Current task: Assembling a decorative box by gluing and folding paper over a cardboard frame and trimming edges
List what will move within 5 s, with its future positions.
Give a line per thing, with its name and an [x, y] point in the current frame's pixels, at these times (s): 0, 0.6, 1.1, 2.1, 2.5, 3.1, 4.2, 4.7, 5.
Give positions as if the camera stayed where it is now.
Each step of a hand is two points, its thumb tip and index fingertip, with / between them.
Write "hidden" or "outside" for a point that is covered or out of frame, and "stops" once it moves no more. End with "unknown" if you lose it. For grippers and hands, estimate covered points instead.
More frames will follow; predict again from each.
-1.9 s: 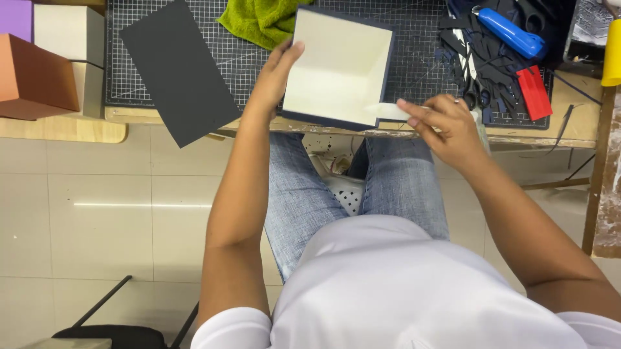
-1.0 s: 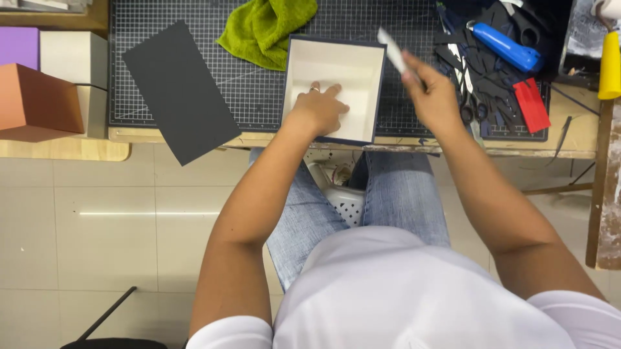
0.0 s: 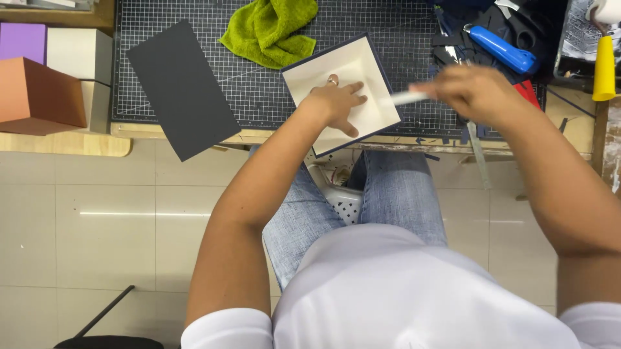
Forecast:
navy box with cream interior: [341, 94] [341, 99] [344, 96] [345, 98] [344, 96] [346, 96] [348, 95] [332, 113] [332, 115]
white bone folder: [417, 96] [400, 75] [424, 62] [416, 65] [405, 63] [410, 74] [412, 25] [397, 65] [400, 43]
left hand: [355, 133]/[365, 98] [378, 90]/[380, 93] [373, 116]/[377, 88] [374, 117]/[379, 89] [369, 115]/[377, 90] [367, 111]/[379, 89] [365, 139]/[379, 110] [354, 145]/[360, 109] [352, 148]/[359, 110]
right hand: [436, 91]/[420, 91] [399, 83]/[397, 66] [419, 91]/[430, 53] [431, 91]/[421, 55] [433, 85]/[419, 46] [413, 104]/[419, 59] [409, 58]/[410, 24] [407, 89]/[400, 59] [407, 72]/[397, 42]

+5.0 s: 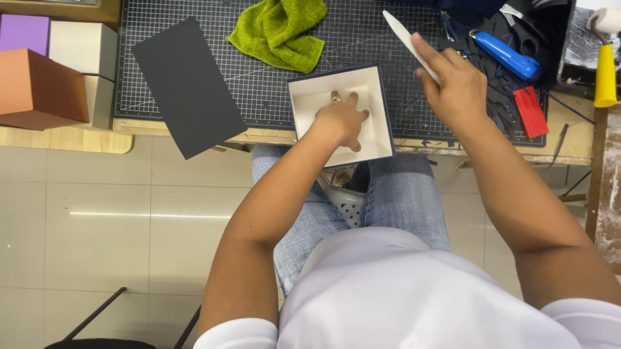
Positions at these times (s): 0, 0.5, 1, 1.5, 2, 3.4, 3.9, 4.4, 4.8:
navy box with cream interior: [341, 115] [341, 117] [325, 129] [334, 103] [333, 99] [333, 101] [335, 101] [335, 110] [332, 119]
white bone folder: [412, 46] [407, 41] [401, 103] [399, 62] [413, 51] [406, 72] [409, 70] [421, 65] [406, 77]
left hand: [360, 148]/[368, 112] [357, 150]/[367, 111] [349, 128]/[339, 111] [366, 150]/[367, 123] [367, 149]/[367, 123] [368, 149]/[367, 123] [365, 150]/[367, 123] [355, 143]/[355, 122] [348, 146]/[348, 118]
right hand: [418, 75]/[410, 44] [410, 66]/[405, 39] [405, 117]/[398, 92] [421, 80]/[419, 53] [414, 90]/[424, 49] [418, 96]/[417, 65] [405, 101]/[415, 66] [410, 94]/[412, 71] [413, 101]/[415, 67]

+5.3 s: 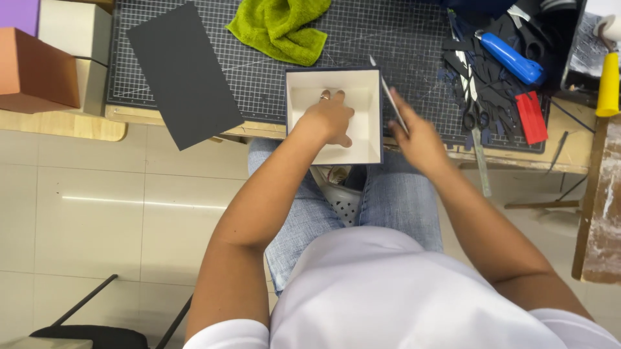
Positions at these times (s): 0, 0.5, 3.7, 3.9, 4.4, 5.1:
navy box with unfolded paper flaps: hidden hidden outside outside [354, 172] [367, 85]
white bone folder: [390, 97] [445, 84] [443, 96] stops
left hand: [347, 144]/[350, 114] [347, 142]/[350, 113] [257, 179]/[235, 167] [257, 181]/[239, 178] [237, 167]/[251, 129] [353, 104]/[339, 59]
right hand: [394, 122]/[392, 84] [425, 106]/[449, 72] outside outside [425, 136]/[406, 139] [410, 129]/[383, 135]

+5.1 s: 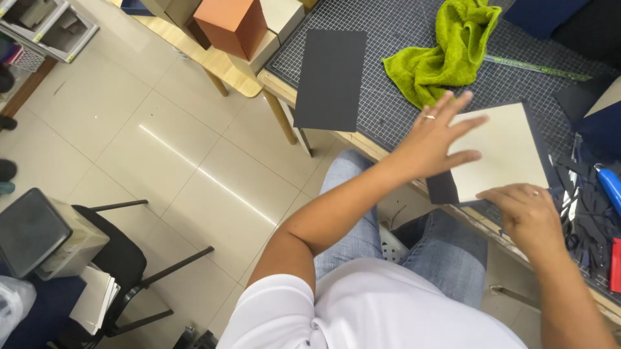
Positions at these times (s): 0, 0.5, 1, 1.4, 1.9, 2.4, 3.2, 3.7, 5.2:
navy box with unfolded paper flaps: [490, 153] [495, 159] [490, 161] [491, 159] [499, 169] [493, 173] [499, 174] [505, 175] [500, 172]
black-handled scissors: [571, 206] [571, 206] [571, 206] [571, 206] [571, 206] [571, 206] [571, 206] [578, 220] [517, 100]
left hand: [481, 158]/[486, 120] [456, 136]/[448, 101] [464, 127]/[472, 105] [490, 112]/[523, 84] [502, 126]/[532, 97] [505, 116]/[525, 112] [526, 118]/[519, 116] [517, 121]/[523, 119] [510, 121]/[512, 112]
right hand: [510, 207]/[483, 199] [523, 194]/[531, 180] [539, 146]/[557, 126] [542, 135]/[543, 147] [528, 149]/[540, 123] [534, 152]/[530, 125] [534, 144]/[529, 125] [584, 231]/[593, 238] [521, 117]/[558, 96]

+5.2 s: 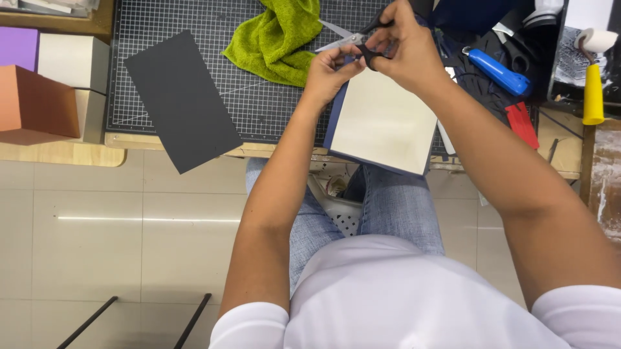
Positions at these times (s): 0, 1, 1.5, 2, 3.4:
black-handled scissors: [357, 40] [362, 19] [362, 19] [399, 41] [394, 59]
left hand: [365, 62]/[362, 53] [352, 53]/[347, 62] [354, 59]/[348, 63] [359, 58]/[360, 54] [360, 59]/[359, 55]
right hand: [369, 57]/[387, 23] [359, 51]/[373, 23] [360, 51]/[374, 25] [406, 65]/[428, 42] [405, 83]/[432, 65]

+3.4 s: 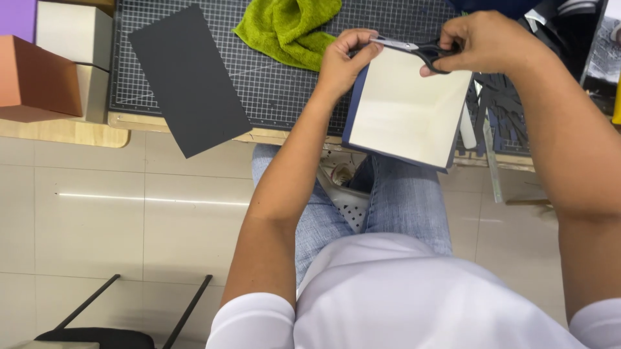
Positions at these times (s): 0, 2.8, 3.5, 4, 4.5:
navy box with unfolded paper flaps: [408, 105] [408, 102] [409, 104] [405, 95] [416, 94]
black-handled scissors: [415, 48] hidden hidden [480, 64] [507, 76]

